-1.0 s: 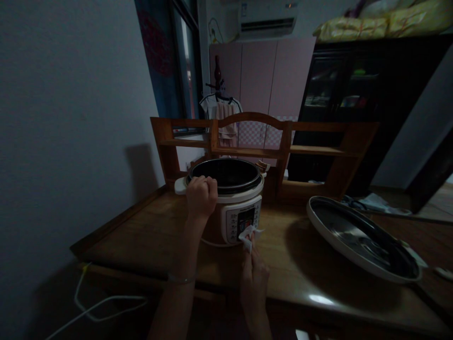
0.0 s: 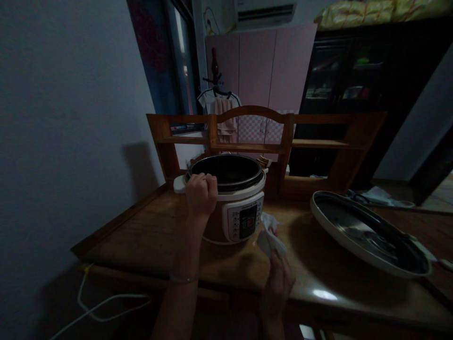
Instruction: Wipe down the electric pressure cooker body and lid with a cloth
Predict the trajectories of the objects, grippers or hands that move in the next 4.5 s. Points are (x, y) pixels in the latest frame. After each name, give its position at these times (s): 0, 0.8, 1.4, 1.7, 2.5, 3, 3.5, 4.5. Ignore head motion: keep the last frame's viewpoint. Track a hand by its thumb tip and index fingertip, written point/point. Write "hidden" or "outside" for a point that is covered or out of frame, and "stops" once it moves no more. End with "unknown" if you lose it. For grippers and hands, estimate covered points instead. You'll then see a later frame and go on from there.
white wiping cloth: (270, 237) (235, 230) (244, 245) (248, 248) (238, 225) (242, 239) (255, 218) (238, 237)
right hand: (274, 254)/(270, 235) (235, 255)/(231, 229) (247, 269)/(238, 242) (250, 272)/(242, 246) (239, 249)/(230, 223) (244, 264)/(235, 238) (264, 249)/(258, 221) (241, 262)/(233, 236)

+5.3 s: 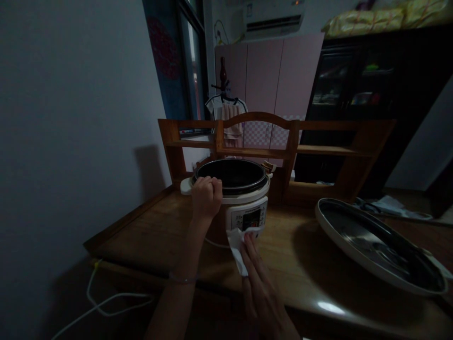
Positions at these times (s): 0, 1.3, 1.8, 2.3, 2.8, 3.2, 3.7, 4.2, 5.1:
white wiping cloth: (241, 246) (231, 249) (230, 233) (232, 246) (231, 248) (229, 231) (230, 245) (239, 258) (271, 210)
right hand: (250, 276)/(242, 246) (238, 278)/(230, 253) (234, 262)/(223, 234) (238, 275)/(226, 255) (240, 279)/(225, 255) (229, 255)/(219, 243) (234, 270)/(223, 265) (246, 282)/(233, 258) (275, 219)/(266, 218)

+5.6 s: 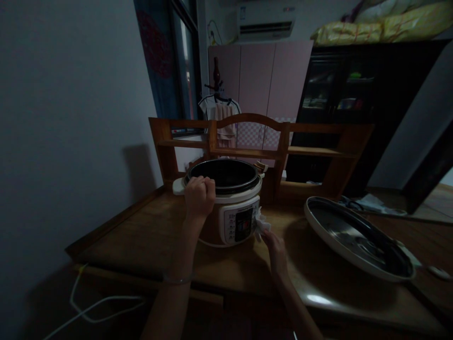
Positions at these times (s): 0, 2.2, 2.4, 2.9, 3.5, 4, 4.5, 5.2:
white wiping cloth: (261, 225) (237, 255) (238, 257) (268, 251) (292, 238) (255, 208) (240, 224) (270, 208)
right hand: (266, 232)/(262, 231) (256, 259)/(247, 253) (260, 259)/(248, 247) (278, 252)/(273, 244) (295, 238)/(289, 233) (244, 220)/(251, 202) (237, 242)/(234, 217) (263, 220)/(266, 206)

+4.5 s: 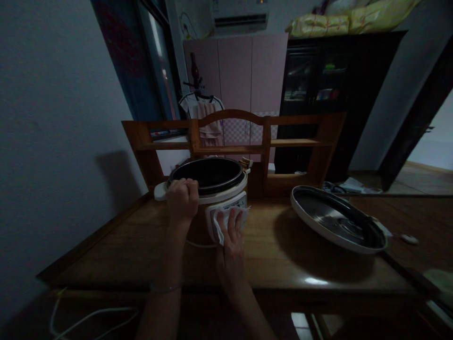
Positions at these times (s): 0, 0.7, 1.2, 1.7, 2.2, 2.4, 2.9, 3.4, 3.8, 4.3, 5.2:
white wiping cloth: (228, 222) (256, 203) (224, 212) (225, 238) (251, 195) (231, 205) (239, 228) (240, 201) (241, 218) (262, 213) (261, 167)
right hand: (226, 240)/(221, 216) (250, 215)/(252, 201) (221, 238)/(216, 210) (239, 262)/(223, 233) (248, 207)/(248, 189) (231, 226)/(226, 200) (247, 249)/(239, 223) (241, 218)/(239, 197) (244, 233)/(238, 214) (265, 210)/(255, 218) (260, 166)/(253, 175)

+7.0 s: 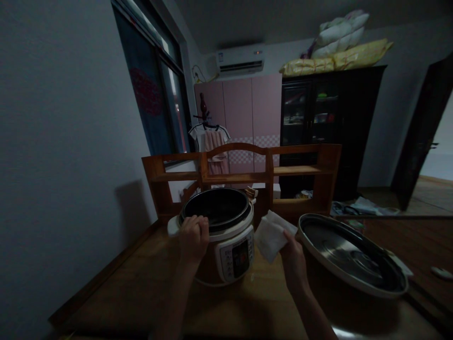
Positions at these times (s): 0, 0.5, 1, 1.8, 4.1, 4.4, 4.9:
white wiping cloth: (273, 235) (277, 239) (257, 207) (260, 203) (178, 204) (171, 181) (258, 190)
black inner cooking pot: (216, 209) (216, 209) (216, 208) (213, 205) (136, 253) (136, 252) (139, 249)
left hand: (203, 219)/(208, 226) (201, 221)/(208, 224) (215, 225)/(210, 227) (212, 217)/(208, 223) (151, 260)/(151, 262) (160, 256)/(157, 259) (165, 254)/(160, 259)
right hand: (284, 231)/(275, 231) (285, 230)/(279, 236) (240, 201)/(247, 198) (241, 190)/(246, 192) (147, 211)/(153, 204) (160, 173)/(168, 172) (263, 187)/(261, 184)

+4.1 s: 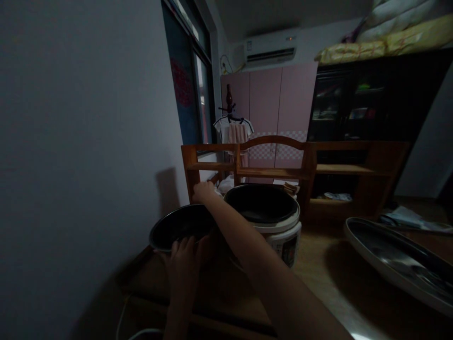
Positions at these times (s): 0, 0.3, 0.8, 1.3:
white wiping cloth: (218, 193) (217, 170) (310, 186) (302, 212)
black inner cooking pot: (185, 233) (187, 232) (188, 230) (202, 224)
left hand: (201, 242)/(200, 243) (208, 240)/(204, 242) (210, 238)/(204, 242) (222, 228)/(211, 217)
right hand: (191, 196)/(195, 191) (209, 160)/(214, 160) (317, 183)/(313, 180) (301, 211)/(295, 208)

